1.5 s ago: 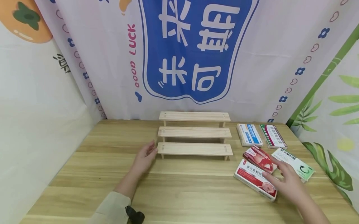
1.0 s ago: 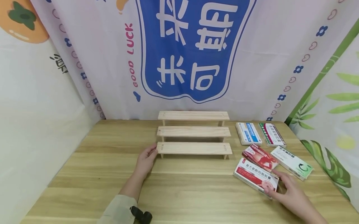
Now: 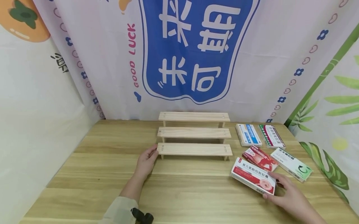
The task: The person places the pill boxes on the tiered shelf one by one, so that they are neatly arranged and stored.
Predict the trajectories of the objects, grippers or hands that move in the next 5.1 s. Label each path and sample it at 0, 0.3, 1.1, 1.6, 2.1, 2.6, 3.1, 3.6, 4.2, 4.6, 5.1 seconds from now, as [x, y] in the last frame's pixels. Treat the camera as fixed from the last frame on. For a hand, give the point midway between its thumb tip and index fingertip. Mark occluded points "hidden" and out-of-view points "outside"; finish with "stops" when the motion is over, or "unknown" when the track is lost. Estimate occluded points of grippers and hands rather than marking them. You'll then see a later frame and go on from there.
white and red pill box: [253, 176] [246, 161] [214, 128] [196, 120] [186, 118] [184, 116] [183, 114] stops
right hand: [259, 182] [254, 167] [219, 133] [201, 123] [190, 120] [190, 118] [188, 116] [195, 115] [237, 132] [258, 147] [265, 159]

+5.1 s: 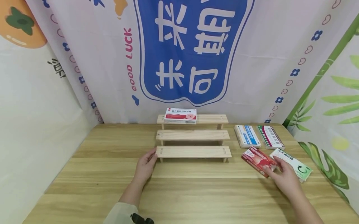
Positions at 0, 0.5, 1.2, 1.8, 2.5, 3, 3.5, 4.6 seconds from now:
red pill box: [259, 161] [260, 161] [260, 155] [252, 135] [227, 123] [214, 122] [211, 120] [210, 117]
right hand: [264, 160] [261, 164] [265, 159] [256, 138] [230, 125] [219, 125] [217, 122] [216, 118]

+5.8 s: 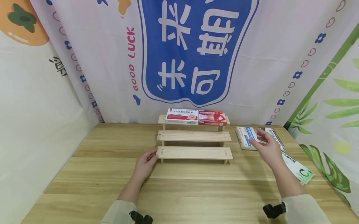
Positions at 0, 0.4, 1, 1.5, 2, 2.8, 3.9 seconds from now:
white and green pill box: [297, 167] [297, 167] [297, 167] [292, 167] [292, 167] [292, 165] [260, 145]
right hand: [248, 133] [266, 143] [288, 161] [297, 169] [299, 171] [299, 169] [267, 151]

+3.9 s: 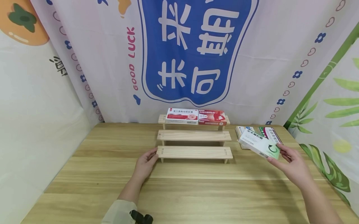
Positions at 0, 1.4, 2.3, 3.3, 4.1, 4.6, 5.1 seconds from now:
white and green pill box: [260, 144] [196, 138] [180, 137] [179, 135] stops
right hand: [267, 150] [202, 140] [186, 138] [184, 137] [183, 135] [192, 135] [213, 135]

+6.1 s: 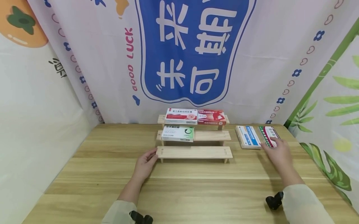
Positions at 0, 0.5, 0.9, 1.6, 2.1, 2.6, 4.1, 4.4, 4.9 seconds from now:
white pill box with magenta and green stripes: [270, 136] [271, 138] [271, 138] [273, 139] [270, 134] [259, 132] [213, 143] [211, 141] [211, 138]
right hand: [261, 139] [272, 145] [271, 146] [274, 147] [275, 144] [267, 143] [223, 148] [221, 146] [221, 142]

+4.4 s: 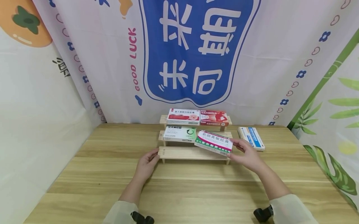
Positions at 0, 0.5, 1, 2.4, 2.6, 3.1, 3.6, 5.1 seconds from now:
right hand: [224, 147] [224, 143] [223, 141] [226, 138] [235, 140] [252, 141] [249, 142] [258, 144]

